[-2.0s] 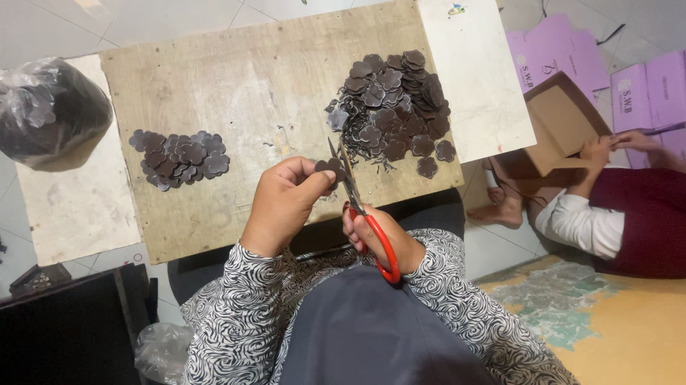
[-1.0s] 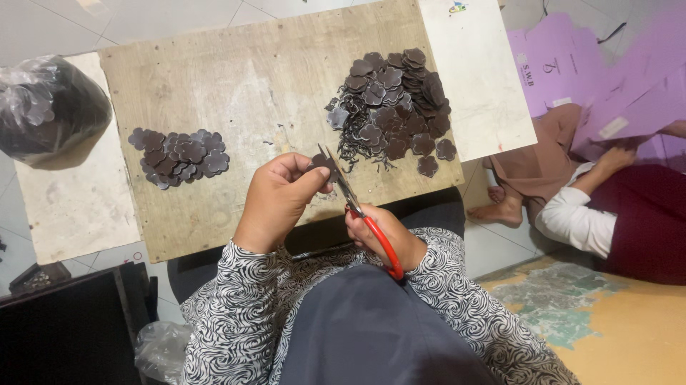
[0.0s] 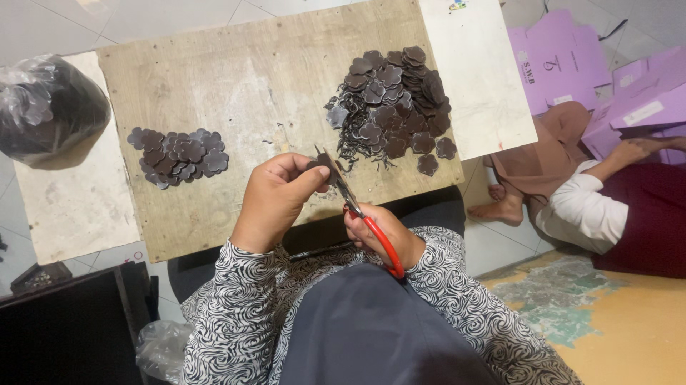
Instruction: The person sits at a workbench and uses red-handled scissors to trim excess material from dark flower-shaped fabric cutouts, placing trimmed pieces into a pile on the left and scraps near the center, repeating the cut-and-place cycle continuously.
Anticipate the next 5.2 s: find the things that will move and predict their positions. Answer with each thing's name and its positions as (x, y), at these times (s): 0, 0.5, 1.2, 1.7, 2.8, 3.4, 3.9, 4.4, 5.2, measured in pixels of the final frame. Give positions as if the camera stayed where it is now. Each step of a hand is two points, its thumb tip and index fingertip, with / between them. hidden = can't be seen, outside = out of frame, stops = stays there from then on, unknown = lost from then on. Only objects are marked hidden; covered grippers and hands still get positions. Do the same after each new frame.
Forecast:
red-handled scissors: (355, 209) (355, 211) (358, 211) (357, 212) (361, 208) (361, 206) (359, 205) (357, 202) (416, 171)
dark flower-shaped fabric cutout: (323, 169) (329, 173) (336, 177) (338, 179) (346, 182) (345, 182) (337, 178) (327, 173) (276, 157)
left hand: (322, 172)/(322, 173) (329, 177)/(329, 178) (337, 182)/(337, 179) (335, 177)/(335, 176) (342, 181)/(340, 181) (340, 181)/(339, 182) (332, 178)/(335, 177) (327, 177)/(330, 168) (281, 158)/(271, 145)
right hand: (351, 220)/(352, 231) (354, 225)/(348, 234) (359, 220)/(345, 233) (359, 223)/(342, 232) (364, 219)/(344, 223) (363, 213)/(355, 230) (357, 213)/(353, 228) (357, 210)/(357, 229) (418, 168)/(399, 188)

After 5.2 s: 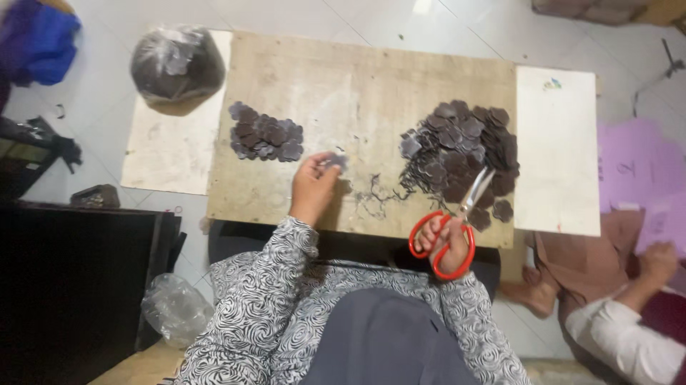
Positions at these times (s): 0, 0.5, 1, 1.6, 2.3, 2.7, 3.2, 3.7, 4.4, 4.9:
red-handled scissors: (459, 219) hidden hidden hidden (452, 185) (486, 182) (501, 207) (452, 213) (410, 220) (411, 219)
dark flower-shaped fabric cutout: hidden hidden hidden (404, 150) (396, 139) (414, 176) (413, 203) (403, 165) (406, 164) (409, 163)
thin dark fabric scraps: (378, 196) (378, 196) (404, 183) (404, 178) (404, 178) hidden hidden hidden hidden hidden
left hand: (339, 165)/(333, 151) (359, 213)/(317, 157) (415, 201)/(391, 148) (404, 156)/(400, 140) (380, 145)/(383, 137) (397, 180)/(401, 167) (393, 182)/(391, 162) (395, 170)/(393, 164) (399, 171)/(393, 170) (404, 172)/(396, 171)

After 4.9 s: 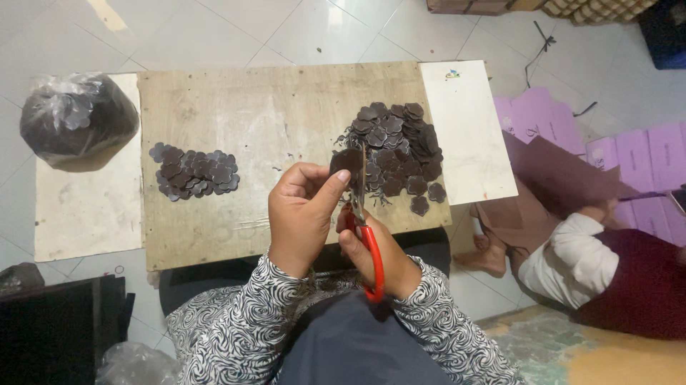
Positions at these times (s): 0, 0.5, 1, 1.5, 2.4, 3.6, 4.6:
dark flower-shaped fabric cutout: (346, 168) (346, 167) (341, 168) (338, 169) (341, 182) (342, 186) (342, 190)
left hand: (344, 177)/(336, 178) (341, 177)/(335, 179) (336, 176)/(331, 176) (333, 177)/(328, 176) (340, 184)/(337, 185) (342, 186)/(344, 183) (343, 189)/(345, 189)
right hand: (342, 235)/(339, 231) (356, 226)/(339, 235) (353, 225)/(343, 237) (354, 230)/(342, 240) (358, 243)/(336, 239) (366, 229)/(341, 239) (361, 229)/(349, 238)

